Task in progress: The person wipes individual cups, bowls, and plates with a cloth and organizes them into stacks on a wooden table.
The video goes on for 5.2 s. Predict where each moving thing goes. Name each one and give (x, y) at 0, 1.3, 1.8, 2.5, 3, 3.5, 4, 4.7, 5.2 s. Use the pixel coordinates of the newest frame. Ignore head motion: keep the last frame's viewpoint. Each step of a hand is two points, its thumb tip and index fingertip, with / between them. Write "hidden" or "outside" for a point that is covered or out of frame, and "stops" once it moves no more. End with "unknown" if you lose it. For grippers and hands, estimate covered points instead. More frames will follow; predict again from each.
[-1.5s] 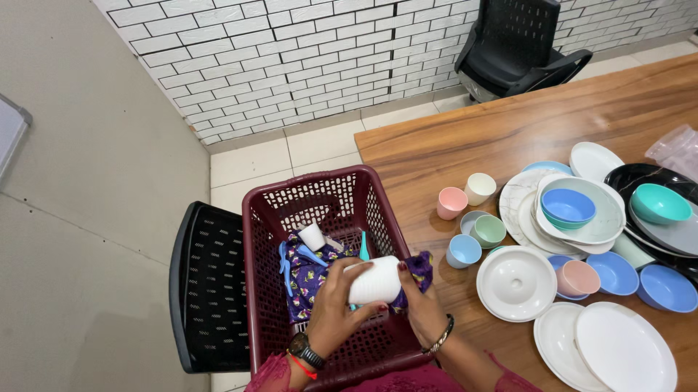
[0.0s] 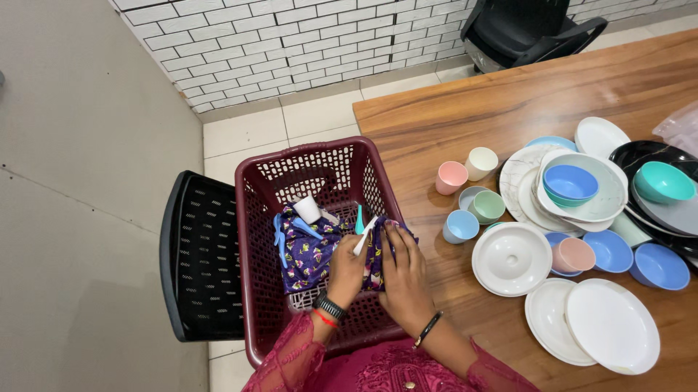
purple patterned wiping cloth: (381, 248) (429, 287) (440, 297) (420, 316) (429, 310) (340, 230) (348, 287) (336, 287) (365, 263)
white plastic cup: (364, 236) (404, 251) (436, 200) (425, 201) stops
white plastic cup: (308, 210) (308, 210) (308, 210) (305, 194) (316, 211) (320, 222) (328, 249) (297, 259) (321, 282)
left hand: (369, 241)/(370, 241) (430, 277)/(412, 273) (431, 219)/(436, 213) (334, 206)/(317, 186) (320, 220)/(315, 217) (333, 217)/(342, 241) (309, 219)/(326, 225) (316, 291)/(316, 234) (326, 302)/(327, 251)
right hand: (387, 279)/(383, 232) (424, 239)/(404, 242) (452, 268)/(430, 275) (438, 290)/(418, 301) (440, 289)/(429, 296) (339, 256)/(345, 214) (360, 249)/(355, 244) (320, 292)/(325, 270) (342, 263)/(345, 273)

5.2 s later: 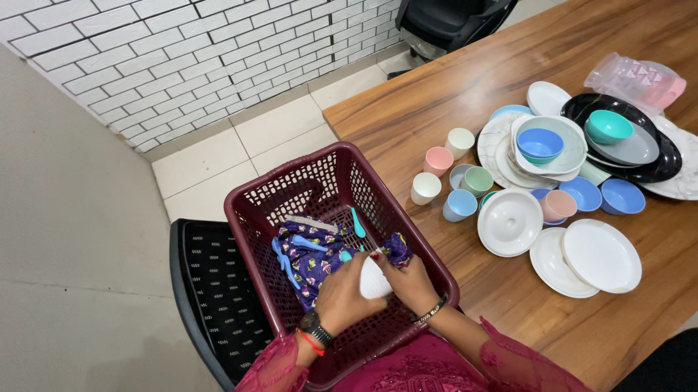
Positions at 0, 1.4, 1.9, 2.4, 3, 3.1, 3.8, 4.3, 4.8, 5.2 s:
purple patterned wiping cloth: (397, 250) (452, 225) (467, 120) (422, 132) (483, 227) (493, 241) (403, 195) (397, 189) (430, 199) (484, 224)
white plastic cup: (374, 279) (420, 251) (458, 103) (432, 122) (426, 122) stops
teal plastic spoon: hidden hidden hidden hidden (348, 251) (349, 250) (370, 219) (393, 212) (409, 195) (484, 188)
left hand: (376, 297)/(363, 249) (408, 237)/(423, 250) (391, 202)/(398, 203) (343, 263)/(344, 262) (360, 266)/(352, 269) (359, 264)/(349, 267) (373, 236)/(363, 232) (399, 222)/(387, 218) (417, 204)/(406, 206) (480, 195)/(459, 183)
right hand: (377, 256)/(379, 265) (446, 240)/(446, 215) (474, 129)/(472, 115) (431, 130)/(428, 126) (482, 220)/(484, 220) (493, 237)/(498, 228) (401, 204)/(404, 193) (381, 190)/(385, 197) (424, 189)/(418, 196) (471, 206)/(464, 202)

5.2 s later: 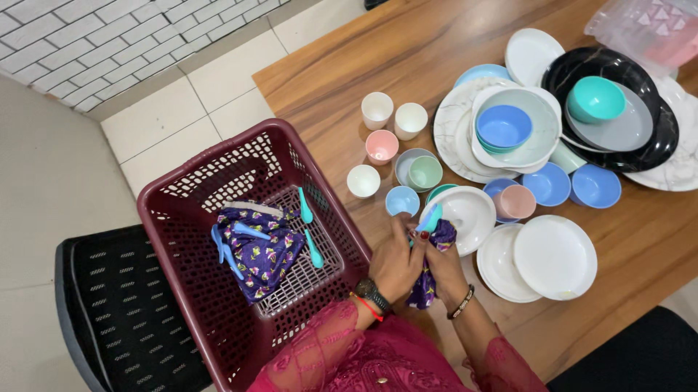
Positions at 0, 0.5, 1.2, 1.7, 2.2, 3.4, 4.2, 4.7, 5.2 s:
purple patterned wiping cloth: (432, 256) (571, 161) (457, 267) (431, 288) (301, 235) (429, 229) (540, 177) (412, 257) (388, 313)
teal plastic spoon: (431, 220) (555, 149) hidden hidden (506, 161) stops
blue plastic spoon: (217, 240) (217, 240) (208, 239) (217, 247) (280, 254) (399, 230) (542, 163) hidden hidden
left hand: (423, 232)/(403, 210) (359, 257)/(344, 234) (240, 255)/(222, 255) (241, 258)/(232, 260) (307, 254)/(313, 266) (382, 236)/(386, 250) (412, 266)/(406, 246) (271, 259)/(262, 260) (248, 277)/(242, 277)
right hand: (419, 233)/(413, 226) (549, 149)/(563, 160) (440, 261)/(440, 252) (410, 289)/(413, 276) (297, 242)/(293, 218) (432, 208)/(414, 218) (528, 167)/(535, 181) (404, 238)/(403, 235) (370, 316)/(368, 308)

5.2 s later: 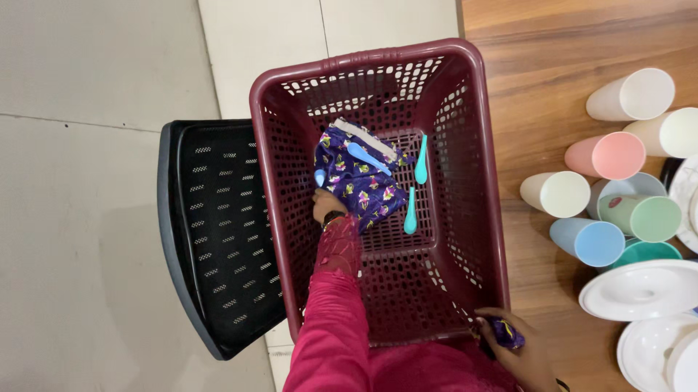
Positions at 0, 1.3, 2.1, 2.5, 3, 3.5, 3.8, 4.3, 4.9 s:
purple patterned wiping cloth: (503, 333) (640, 292) (659, 320) (597, 310) (567, 306) outside outside (654, 361) (643, 353)
blue plastic spoon: (320, 179) (626, 362) (626, 349) (583, 336) (624, 280) outside outside stops
left hand: (326, 196)/(320, 194) (534, 313)/(539, 307) (552, 314)/(553, 316) (519, 316)/(520, 303) (579, 273)/(570, 265) (591, 325)/(584, 267) (497, 267)/(492, 245) (403, 172)/(406, 161) (414, 157)/(415, 146)
right hand: (479, 325)/(477, 313) outside/(639, 298) outside/(651, 310) (630, 275)/(598, 296) (574, 276)/(570, 266) outside outside (668, 332)/(664, 317) (650, 334)/(640, 317)

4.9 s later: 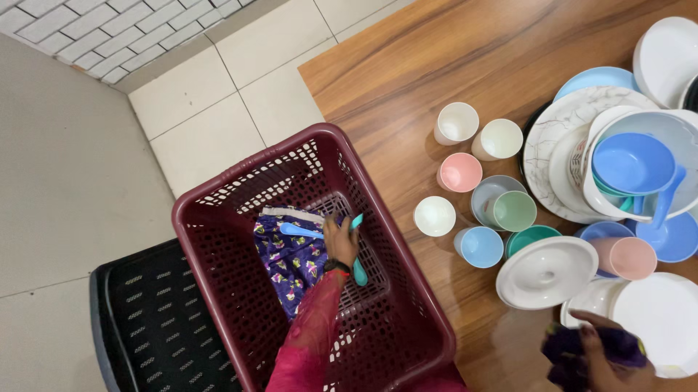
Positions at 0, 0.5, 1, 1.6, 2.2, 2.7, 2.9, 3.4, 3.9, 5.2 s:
purple patterned wiping cloth: (589, 351) (428, 306) (437, 298) (455, 278) (458, 319) (485, 308) (479, 300) (528, 326) (674, 211) (400, 309)
teal plastic spoon: (356, 223) (396, 329) (431, 338) (462, 295) (455, 352) (500, 340) (493, 314) (546, 291) (659, 183) outside
teal plastic spoon: (359, 271) (359, 271) (359, 271) (359, 271) (359, 271) (359, 271) (359, 271) (359, 271) (359, 271) (394, 314)
left hand: (353, 229)/(350, 219) (409, 327)/(401, 307) (428, 335)/(417, 330) (444, 322)/(440, 318) (453, 353)/(438, 345) (478, 354)/(468, 340) (466, 324)/(456, 323) (504, 321)/(484, 288) (406, 294)/(395, 279) (394, 326)/(387, 310)
right hand: (585, 331)/(575, 316) (408, 303)/(417, 288) (415, 306)/(426, 295) (493, 241)/(466, 259) (441, 319)/(454, 318) (520, 264)/(493, 284) (530, 280)/(485, 285) (513, 306)/(507, 301) (668, 191)/(683, 198) (397, 336)/(400, 300)

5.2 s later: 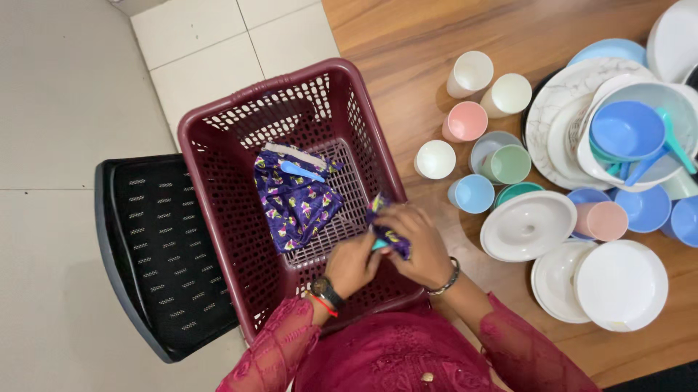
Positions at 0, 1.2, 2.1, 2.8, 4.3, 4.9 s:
purple patterned wiping cloth: (388, 226) (425, 219) (408, 227) (420, 237) (595, 223) (521, 212)
teal plastic spoon: (380, 244) (390, 218) (345, 222) (401, 239) (628, 168) (644, 166)
blue plastic spoon: (300, 171) (300, 171) (300, 171) (300, 171) (259, 207) (350, 227)
left hand: (378, 253)/(374, 237) (390, 257)/(375, 217) (332, 211)/(342, 185) (389, 270)/(396, 229) (272, 213)/(271, 215) (342, 226)/(361, 222)
right hand: (382, 248)/(390, 221) (404, 232)/(407, 207) (404, 237)/(400, 225) (422, 234)/(417, 217) (609, 199)/(614, 203) (528, 215)/(536, 197)

